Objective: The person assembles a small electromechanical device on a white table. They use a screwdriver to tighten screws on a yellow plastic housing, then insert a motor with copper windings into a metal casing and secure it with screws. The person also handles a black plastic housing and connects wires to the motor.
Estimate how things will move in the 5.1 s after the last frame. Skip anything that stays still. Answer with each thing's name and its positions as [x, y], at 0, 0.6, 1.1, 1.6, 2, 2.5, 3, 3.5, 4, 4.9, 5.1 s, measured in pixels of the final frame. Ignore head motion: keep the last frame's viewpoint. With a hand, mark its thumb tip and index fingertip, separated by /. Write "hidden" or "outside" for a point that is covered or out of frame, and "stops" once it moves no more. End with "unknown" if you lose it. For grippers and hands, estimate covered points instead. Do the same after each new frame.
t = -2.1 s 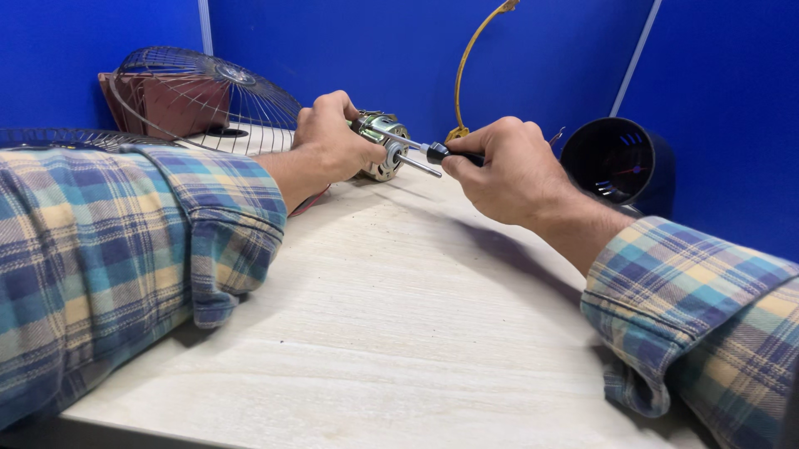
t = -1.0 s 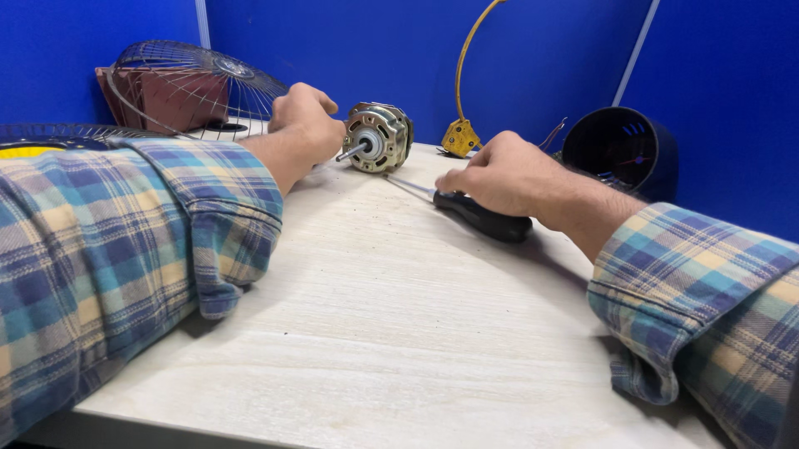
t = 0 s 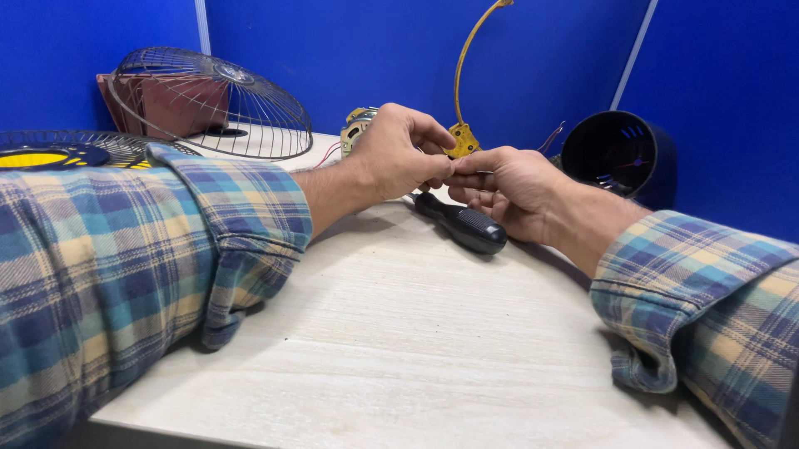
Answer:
small metal screw: [453, 167] [449, 167] [449, 164] [445, 170] [444, 170] [444, 170] [443, 173] [445, 179] [439, 165] [430, 139] [397, 124]
left hand: [446, 163]/[450, 145] [442, 159]/[453, 135] [446, 164]/[457, 120] [441, 147]/[451, 129] [446, 160]/[446, 120] [437, 159]/[453, 137] [431, 163]/[442, 155] [400, 117]/[389, 97] [372, 113]/[325, 115] [341, 78]/[359, 91] [342, 81]/[366, 96]
right hand: [459, 162]/[452, 168] [454, 160]/[450, 171] [455, 159]/[450, 173] [453, 169]/[451, 173] [453, 169]/[448, 171] [448, 172]/[445, 172] [450, 174]/[447, 172] [454, 176]/[451, 176] [447, 171]/[445, 168] [437, 153]/[435, 147] [405, 139]/[403, 133]

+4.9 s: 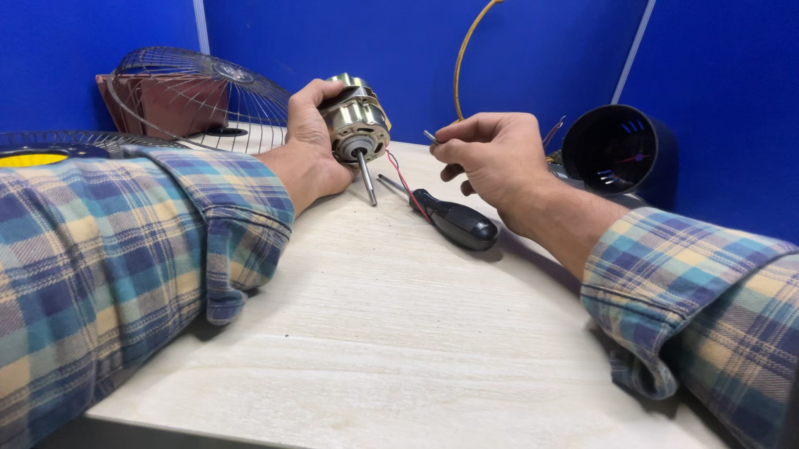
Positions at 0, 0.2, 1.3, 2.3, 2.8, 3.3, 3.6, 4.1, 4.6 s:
metal fan motor with wires: [353, 120] [357, 121] [374, 131] [385, 155] [397, 151] [393, 147] [399, 145] [414, 151] [413, 150]
small metal screw: [429, 136] [396, 121] [399, 116] hidden hidden hidden hidden [417, 124] hidden
left hand: [339, 77]/[358, 90] [341, 79]/[364, 94] [370, 81]/[393, 104] [374, 99]/[361, 102] [391, 127]/[379, 140] [383, 129]/[379, 137] [391, 128]/[387, 134] [405, 132]/[400, 139] [405, 130]/[401, 134]
right hand: [437, 150]/[435, 145] [404, 137]/[402, 130] [395, 135]/[399, 124] [387, 135]/[421, 124] [435, 141]/[438, 150] [446, 199]/[446, 196] [433, 131]/[431, 130] [424, 130]/[425, 125] [431, 125]/[428, 120]

